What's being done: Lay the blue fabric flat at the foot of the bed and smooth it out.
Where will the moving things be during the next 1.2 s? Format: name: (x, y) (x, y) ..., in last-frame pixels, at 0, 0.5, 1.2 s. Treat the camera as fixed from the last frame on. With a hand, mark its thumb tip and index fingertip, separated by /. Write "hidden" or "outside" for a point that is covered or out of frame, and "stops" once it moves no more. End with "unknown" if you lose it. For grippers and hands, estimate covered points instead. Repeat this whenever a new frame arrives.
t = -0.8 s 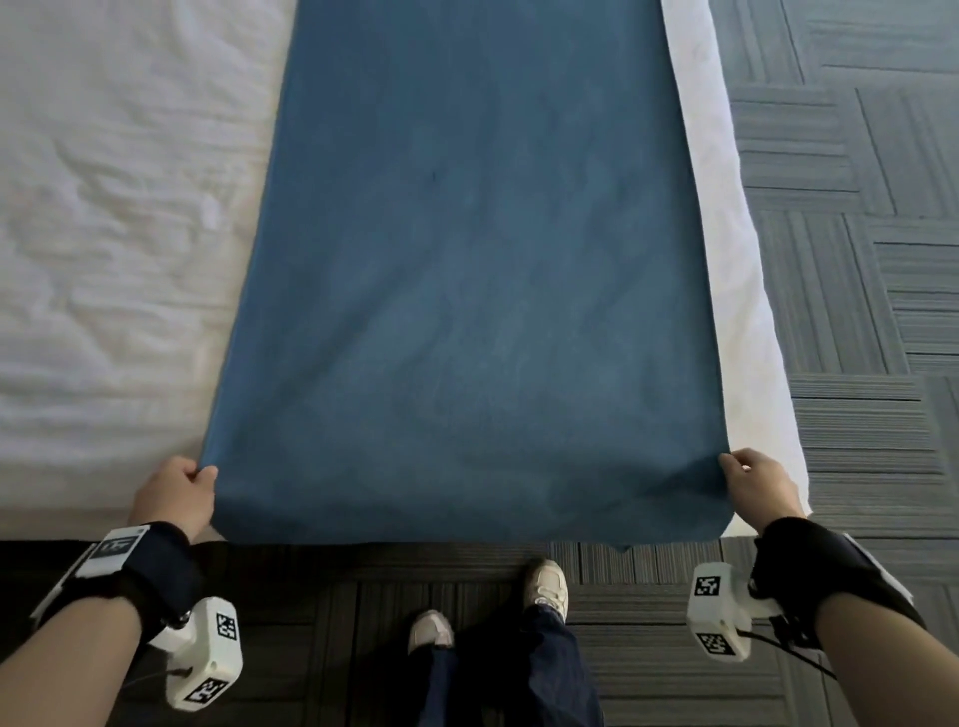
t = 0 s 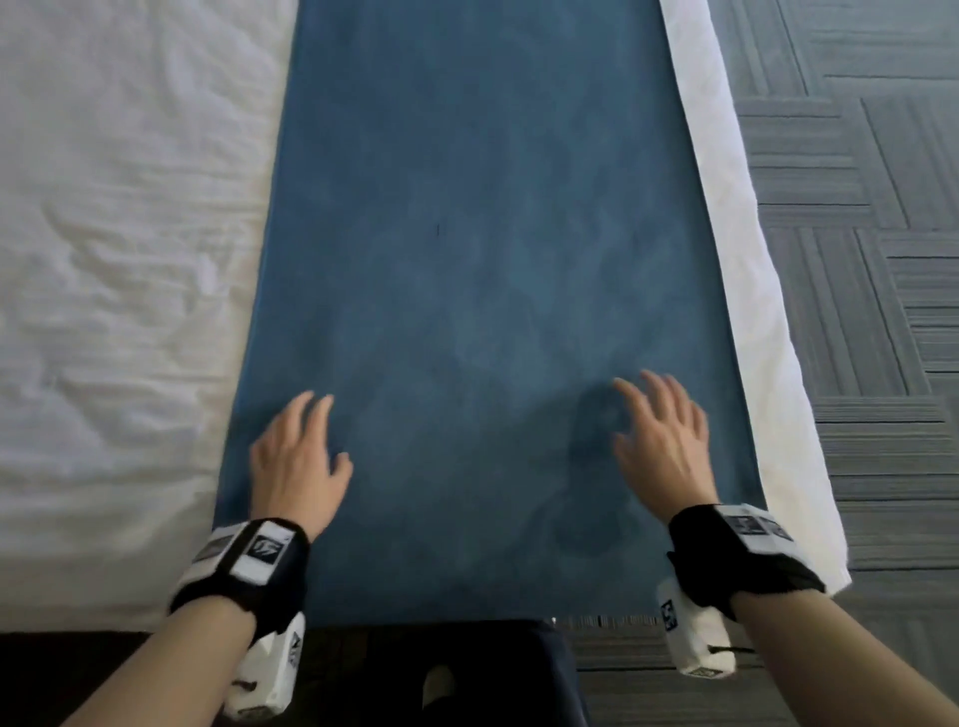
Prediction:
blue fabric runner: (484, 307) (495, 288) (488, 275)
left hand: (343, 456)/(326, 399) (420, 394)/(396, 344) (464, 275)/(458, 229)
right hand: (621, 441)/(622, 384) (612, 387)/(613, 339) (545, 267)/(548, 226)

